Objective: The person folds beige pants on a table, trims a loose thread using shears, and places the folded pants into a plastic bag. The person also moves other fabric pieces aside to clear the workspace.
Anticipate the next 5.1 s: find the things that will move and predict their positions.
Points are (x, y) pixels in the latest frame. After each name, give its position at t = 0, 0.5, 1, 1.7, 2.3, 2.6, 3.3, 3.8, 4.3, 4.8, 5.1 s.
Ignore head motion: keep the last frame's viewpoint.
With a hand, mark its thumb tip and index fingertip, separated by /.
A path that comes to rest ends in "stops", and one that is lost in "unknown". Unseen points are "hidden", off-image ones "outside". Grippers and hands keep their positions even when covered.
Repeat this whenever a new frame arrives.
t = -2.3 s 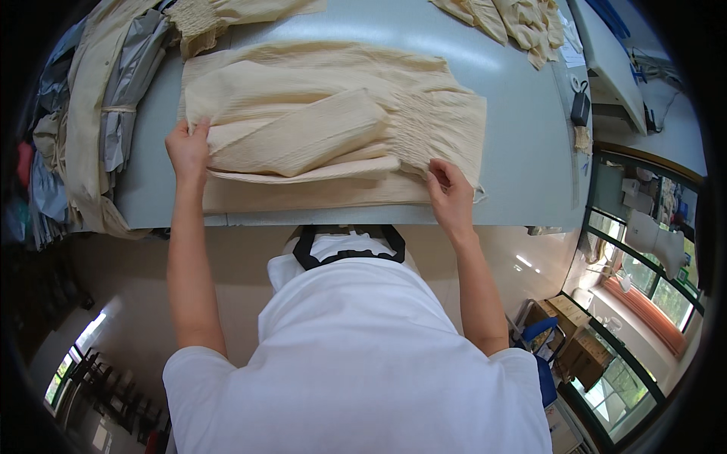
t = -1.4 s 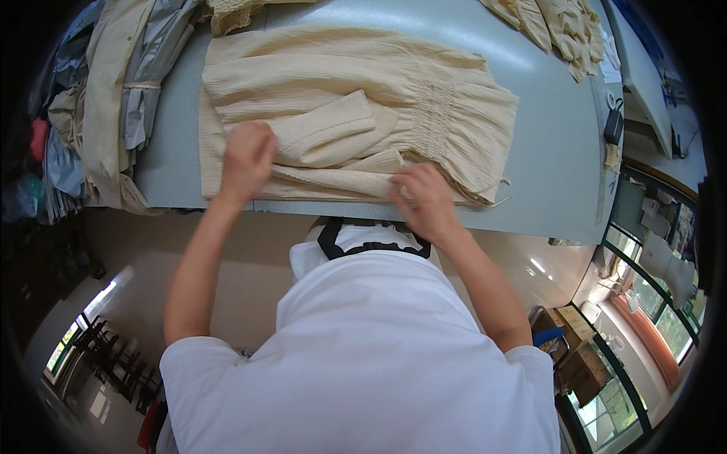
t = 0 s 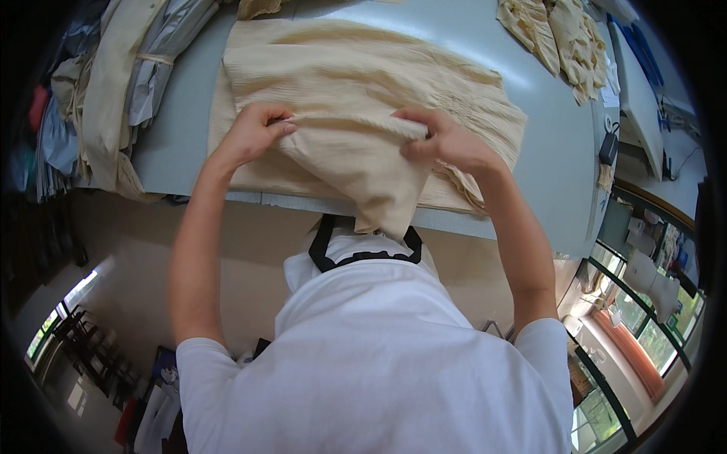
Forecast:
beige pants with smocked waist: (358, 119) (386, 120) (395, 125) (385, 125) (383, 122) (380, 121) (368, 132) (375, 126) (371, 114) (375, 104) (371, 107)
left hand: (290, 127)/(287, 125) (351, 135)/(357, 106) (361, 139)/(369, 125) (380, 127)/(384, 115) (328, 212)/(353, 204) (279, 261)/(294, 251) (258, 256)/(268, 249) (235, 228)/(242, 208) (339, 87)/(336, 64) (338, 125)/(332, 91) (380, 122)/(377, 89)
right hand: (416, 147)/(406, 121) (394, 155)/(401, 130) (475, 207)/(484, 194) (446, 176)/(450, 168) (399, 122)/(407, 121) (394, 120)/(402, 109) (339, 259)/(328, 241) (342, 239)/(328, 228) (418, 162)/(414, 157) (420, 146)/(431, 122) (467, 143)/(485, 125)

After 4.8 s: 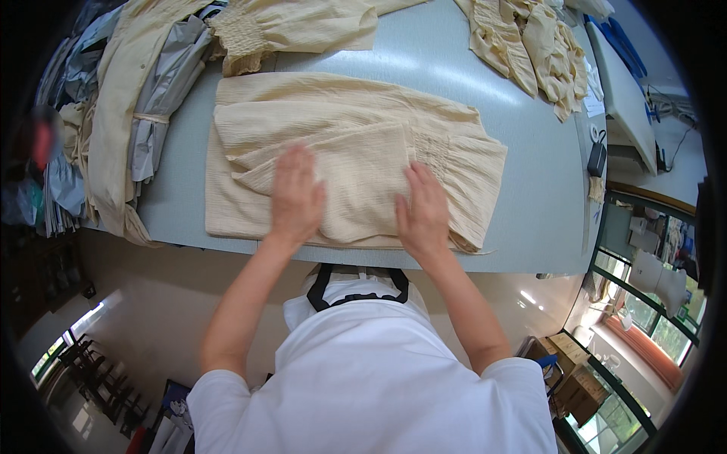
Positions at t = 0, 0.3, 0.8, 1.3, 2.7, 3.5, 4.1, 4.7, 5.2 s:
beige pants with smocked waist: (352, 159) (352, 159) (360, 161) (332, 161) (373, 156) (513, 194) (534, 205) (373, 160) (203, 181)
beige jumpsuit with drawstring: (117, 113) (117, 113) (117, 113) (117, 113) (117, 113) (117, 113) (146, 31) (129, 92) (129, 92)
left hand: (320, 181)/(311, 150) (361, 172)/(356, 141) (417, 175)/(413, 144) (260, 157)/(279, 157) (341, 207)/(341, 171) (295, 174)/(287, 153) (141, 86)/(140, 82) (267, 172)/(253, 156) (171, 212)/(161, 202)
right hand: (397, 195)/(406, 171) (446, 185)/(462, 164) (502, 206)/(496, 181) (284, 192)/(298, 151) (432, 198)/(438, 183) (546, 226)/(557, 220) (466, 176)/(480, 161) (340, 214)/(350, 183) (221, 212)/(210, 193)

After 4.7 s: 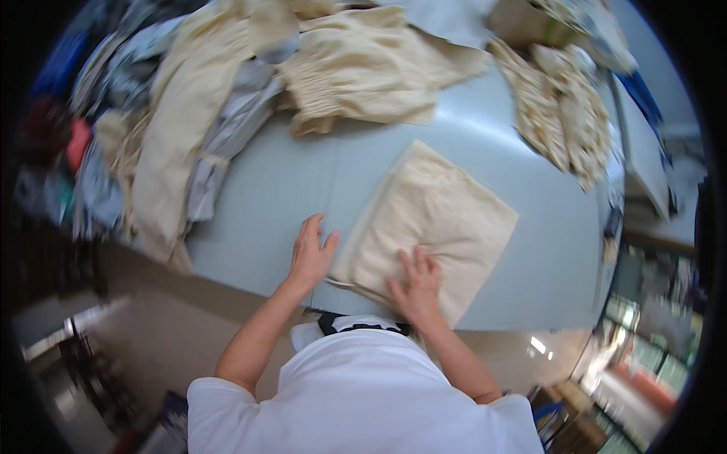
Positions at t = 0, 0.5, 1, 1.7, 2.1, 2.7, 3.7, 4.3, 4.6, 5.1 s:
beige pants with smocked waist: (426, 233) (265, 233) (293, 205) stops
beige jumpsuit with drawstring: (187, 108) (187, 108) (183, 129) (241, 271) (455, 323) (452, 275) (486, 294) (452, 426) (518, 435) (569, 301)
left hand: (331, 234)/(317, 216) (219, 250)/(209, 238) (175, 231)/(163, 221) outside (388, 324)/(384, 304) (451, 259)/(445, 248) (430, 304)/(427, 295) outside outside unknown
right hand: (394, 279)/(406, 253) (282, 265)/(272, 245) (238, 84)/(242, 87) unknown

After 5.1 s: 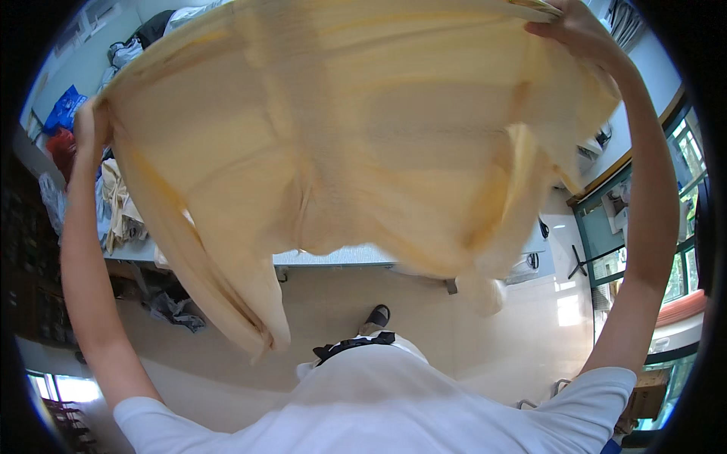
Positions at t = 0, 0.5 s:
beige jumpsuit with drawstring: (335, 142) (347, 22)
left hand: (107, 102)/(107, 110) (83, 84)/(81, 74)
right hand: (532, 33)/(542, 31) (545, 54)/(539, 37)

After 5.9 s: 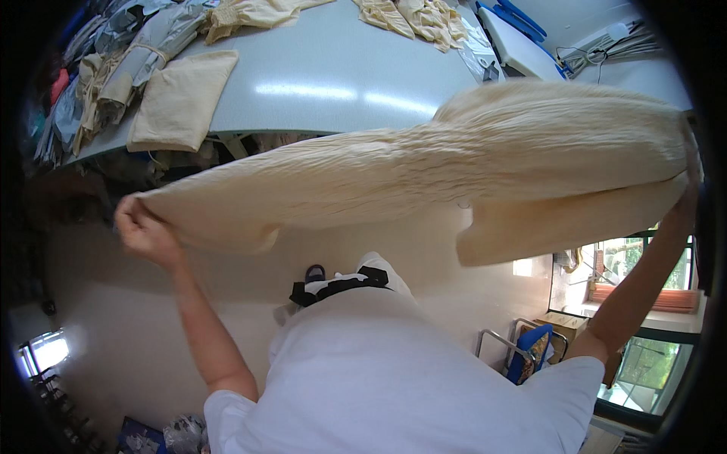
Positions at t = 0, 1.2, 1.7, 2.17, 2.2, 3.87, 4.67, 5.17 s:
beige jumpsuit with drawstring: (432, 165) (299, 92) (260, 99) (241, 86) (240, 85) (299, 47) (351, 78) (385, 78)
left hand: (136, 192)/(137, 190) (270, 70)/(267, 63) (172, 180)/(180, 179) (131, 129)/(132, 131) (126, 126)/(127, 129) unknown
right hand: (676, 145)/(665, 129) (412, 81)/(405, 68) (404, 99)/(396, 87) (400, 101)/(393, 86) (401, 101)/(393, 86) (394, 87)/(389, 75) (425, 138)/(432, 135) (465, 108)/(463, 111)

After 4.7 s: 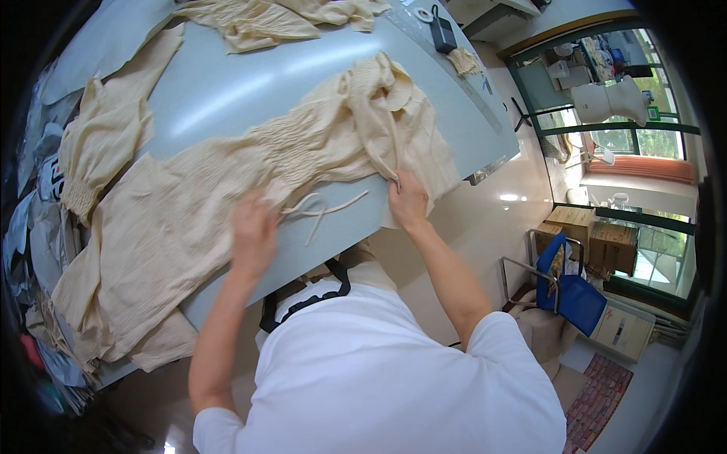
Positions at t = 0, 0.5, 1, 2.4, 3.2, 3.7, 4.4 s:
beige jumpsuit with drawstring: (267, 170) (309, 151) (316, 142) (326, 169) (287, 167) (280, 165) (289, 160)
left hand: (266, 218)/(262, 201) (366, 137)/(354, 136) (391, 135)/(391, 142) (473, 203)/(475, 178) (389, 239)/(386, 243) (408, 241)/(397, 235) (342, 173)/(325, 163)
right hand: (390, 186)/(397, 175) (426, 120)/(424, 120) (434, 63)/(427, 65) (467, 143)/(440, 152) (445, 200)/(447, 203) (421, 139)/(417, 145) (416, 103)/(415, 96)

